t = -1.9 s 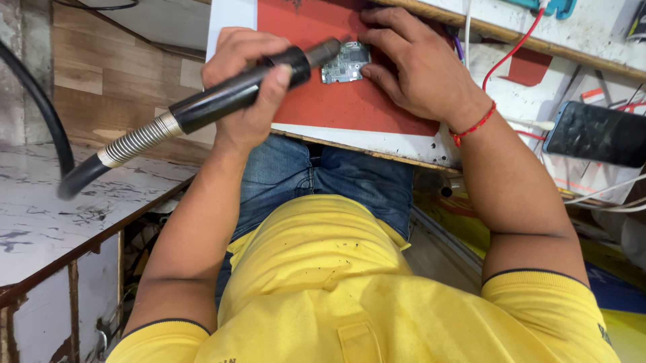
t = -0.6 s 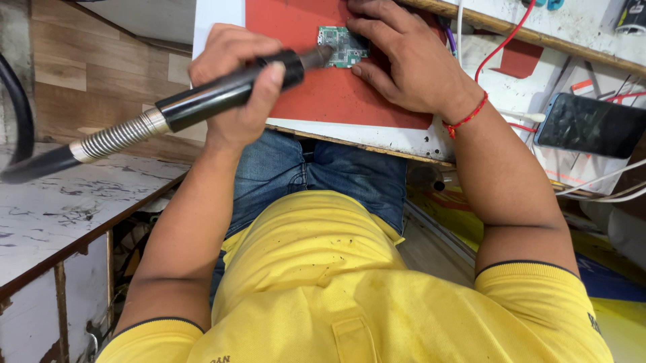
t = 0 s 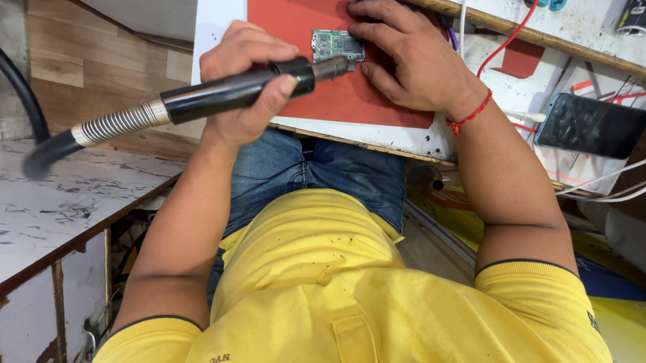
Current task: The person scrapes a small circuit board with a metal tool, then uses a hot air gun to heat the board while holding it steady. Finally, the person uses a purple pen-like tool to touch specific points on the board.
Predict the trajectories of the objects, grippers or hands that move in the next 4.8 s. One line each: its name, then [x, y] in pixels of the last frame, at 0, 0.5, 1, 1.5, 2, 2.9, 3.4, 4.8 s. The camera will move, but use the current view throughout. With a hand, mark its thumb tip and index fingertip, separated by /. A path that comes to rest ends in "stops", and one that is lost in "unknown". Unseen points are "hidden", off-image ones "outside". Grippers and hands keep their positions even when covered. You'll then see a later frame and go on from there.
black hot air gun: [222, 95] [228, 95] [231, 94] [230, 88] [235, 93] [225, 86] [236, 89] [215, 91]
small green circuit board: [338, 49] [335, 48] [337, 50] [338, 54] [339, 60] [345, 62] [344, 58] [357, 57]
left hand: [290, 76]/[283, 52] [295, 69]/[284, 45] [298, 72]/[289, 48] [297, 73]/[287, 53] [295, 70]/[287, 50] [294, 66]/[289, 48] [302, 70]/[294, 47] [284, 70]/[278, 51]

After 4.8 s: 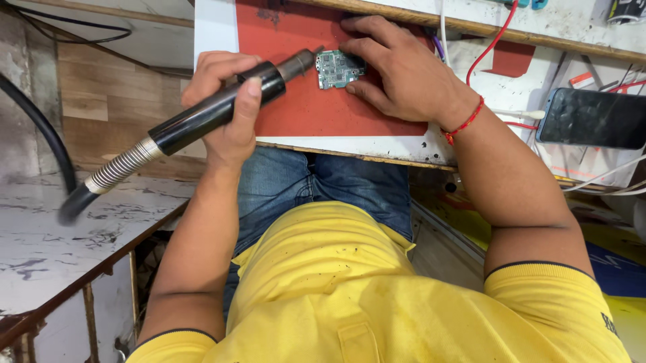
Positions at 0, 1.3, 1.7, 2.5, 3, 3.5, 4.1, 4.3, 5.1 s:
black hot air gun: [205, 115] [223, 121] [212, 110] [220, 121] [218, 116] [210, 113] [220, 124] [217, 124] [212, 114]
small green circuit board: [341, 69] [326, 67] [325, 69] [316, 70] [318, 72] [322, 71] [318, 65] [320, 62] [339, 59]
left hand: [268, 89]/[262, 71] [278, 95]/[271, 74] [274, 88]/[264, 66] [275, 92]/[266, 70] [277, 88]/[264, 69] [273, 92]/[265, 73] [280, 101]/[271, 79] [274, 96]/[265, 75] [275, 93]/[265, 73]
right hand: [352, 89]/[343, 43] [353, 72]/[340, 43] [349, 73]/[341, 43] [345, 79]/[338, 50] [346, 79]/[340, 50] [346, 76]/[341, 46] [344, 76]/[339, 45] [345, 74]/[340, 43] [353, 81]/[345, 36]

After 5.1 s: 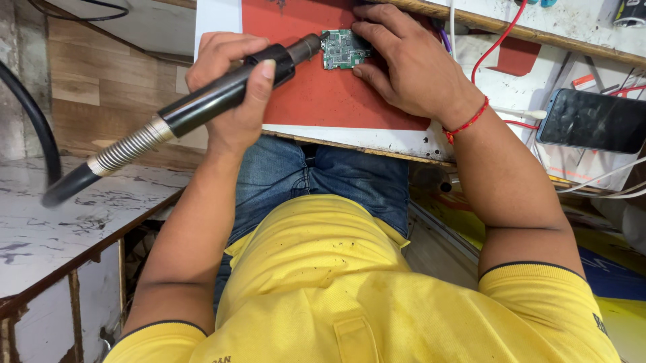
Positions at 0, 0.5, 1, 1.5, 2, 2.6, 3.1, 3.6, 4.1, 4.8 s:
black hot air gun: [215, 98] [213, 98] [215, 99] [209, 97] [215, 100] [227, 103] [217, 95] [224, 94] [210, 104] [215, 100]
small green circuit board: [346, 48] [346, 54] [346, 56] [343, 61] [341, 65] [332, 62] [332, 64] [332, 63] [335, 55] [336, 53]
left hand: [281, 78]/[271, 58] [281, 75]/[270, 58] [280, 74]/[271, 55] [278, 75]/[271, 57] [280, 74]/[270, 51] [291, 83]/[280, 60] [286, 78]/[275, 55] [294, 80]/[283, 57] [275, 77]/[265, 59] [271, 69]/[262, 52]
right hand: [359, 71]/[353, 25] [360, 75]/[353, 30] [361, 78]/[352, 33] [364, 81]/[350, 38] [357, 85]/[349, 41] [359, 71]/[358, 39] [360, 74]/[352, 39] [360, 73]/[353, 38] [361, 65]/[353, 32] [360, 63]/[350, 28]

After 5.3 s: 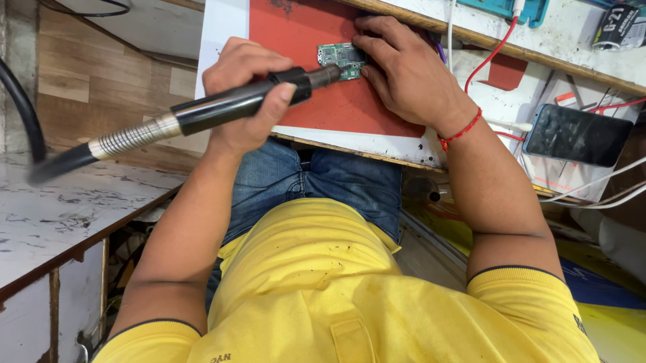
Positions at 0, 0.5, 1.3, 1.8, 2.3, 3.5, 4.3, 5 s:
black hot air gun: [228, 105] [232, 107] [223, 111] [226, 112] [239, 117] [242, 115] [228, 111] [225, 112]
left hand: [287, 78]/[278, 58] [292, 87]/[282, 65] [285, 91]/[274, 68] [287, 90]/[276, 66] [300, 103]/[290, 80] [299, 94]/[287, 68] [290, 87]/[276, 67] [284, 86]/[273, 67]

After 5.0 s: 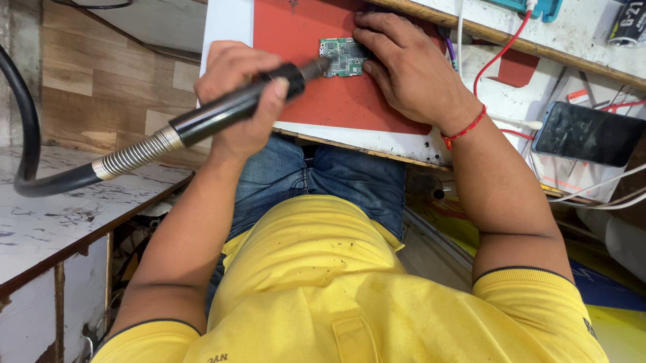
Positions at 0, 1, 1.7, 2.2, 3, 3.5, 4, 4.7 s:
small green circuit board: [344, 56] [340, 66] [334, 74] [335, 64] [342, 48] [342, 55] [341, 59] [333, 67]
left hand: [285, 83]/[273, 64] [291, 85]/[279, 63] [298, 90]/[285, 65] [292, 86]/[278, 64] [279, 80]/[271, 62] [286, 85]/[276, 65] [287, 79]/[276, 59] [292, 85]/[281, 63]
right hand: [367, 70]/[355, 32] [364, 70]/[359, 35] [358, 80]/[350, 39] [360, 72]/[353, 32] [359, 71]/[360, 27] [361, 78]/[355, 34] [362, 80]/[354, 36] [360, 79]/[354, 47]

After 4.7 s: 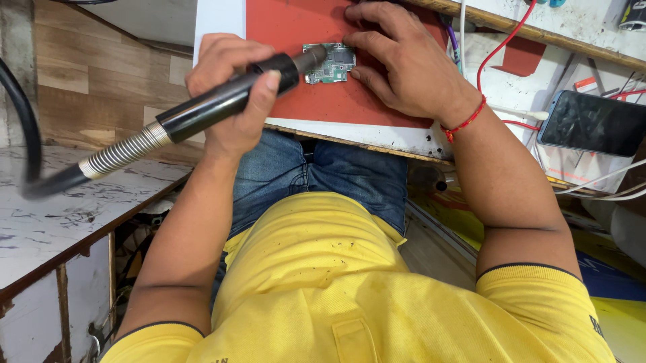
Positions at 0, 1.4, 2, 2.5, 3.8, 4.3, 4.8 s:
black hot air gun: [214, 105] [239, 110] outside outside hidden hidden hidden
purple toothbrush: [454, 45] [454, 45] [454, 45] [454, 45] [454, 45] [499, 71] [491, 92]
left hand: [284, 85]/[273, 62] [280, 119]/[269, 53] outside outside [332, 100]/[311, 30] [329, 93]/[315, 55] [332, 89]/[319, 51]
right hand: [356, 75]/[349, 42] [331, 86]/[324, 49] [362, 59]/[396, 0] [347, 83]/[355, 26] [472, 113]/[490, 100] [451, 103]/[465, 74] [460, 98]/[474, 89]

